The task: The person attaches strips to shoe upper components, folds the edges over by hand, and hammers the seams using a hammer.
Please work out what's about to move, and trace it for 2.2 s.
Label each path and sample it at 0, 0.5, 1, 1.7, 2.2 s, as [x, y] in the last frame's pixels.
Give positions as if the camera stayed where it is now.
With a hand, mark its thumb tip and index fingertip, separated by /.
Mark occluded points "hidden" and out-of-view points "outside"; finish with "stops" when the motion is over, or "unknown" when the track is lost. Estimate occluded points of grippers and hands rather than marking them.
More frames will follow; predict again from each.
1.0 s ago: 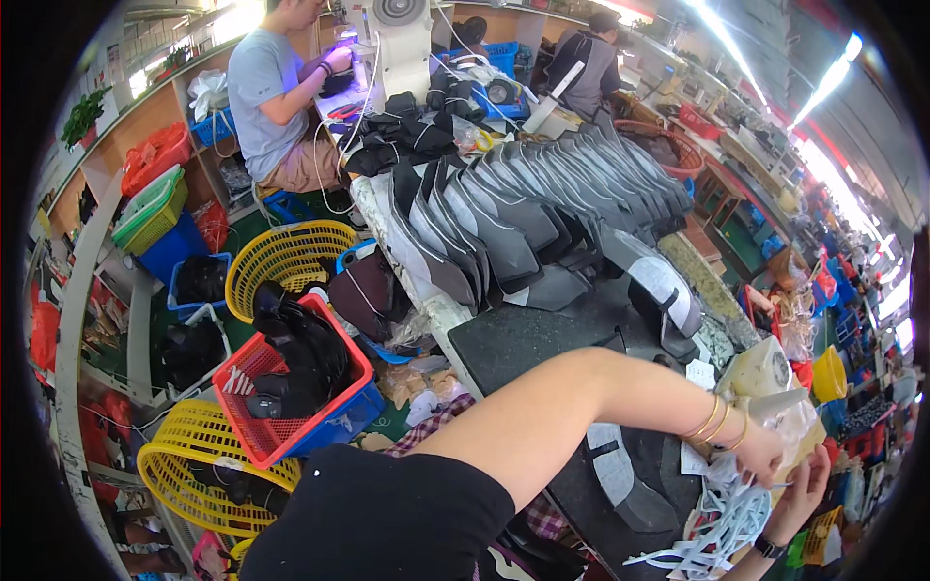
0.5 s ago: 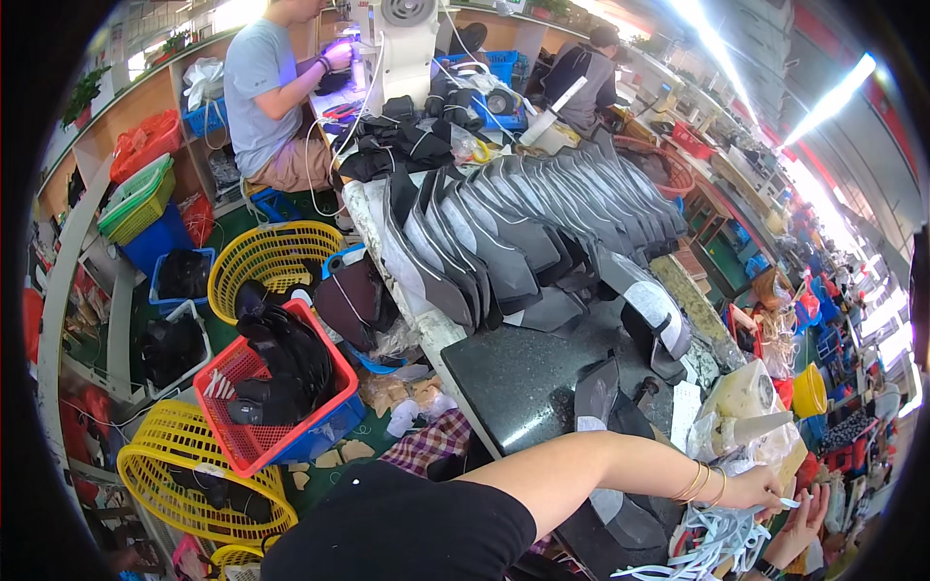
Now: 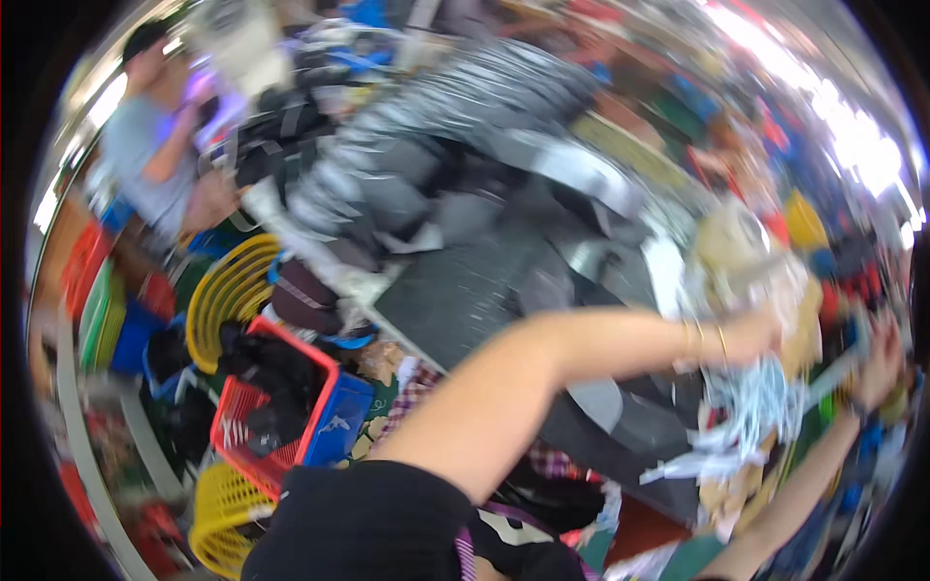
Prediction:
light blue strip: [828, 381] [757, 301] [742, 395] [568, 405] [556, 398]
grey shoe upper piece with black tab: [589, 389] [589, 389] [589, 389] [559, 441] [558, 447]
left hand: [771, 353]/[766, 354] [769, 243]/[763, 233] [593, 340]/[628, 327] [510, 429]/[533, 386] [508, 434]/[527, 389]
right hand: [874, 337]/[880, 319] [758, 367]/[761, 354] [730, 365]/[716, 363] [550, 378]/[546, 394] [602, 434]/[612, 440]

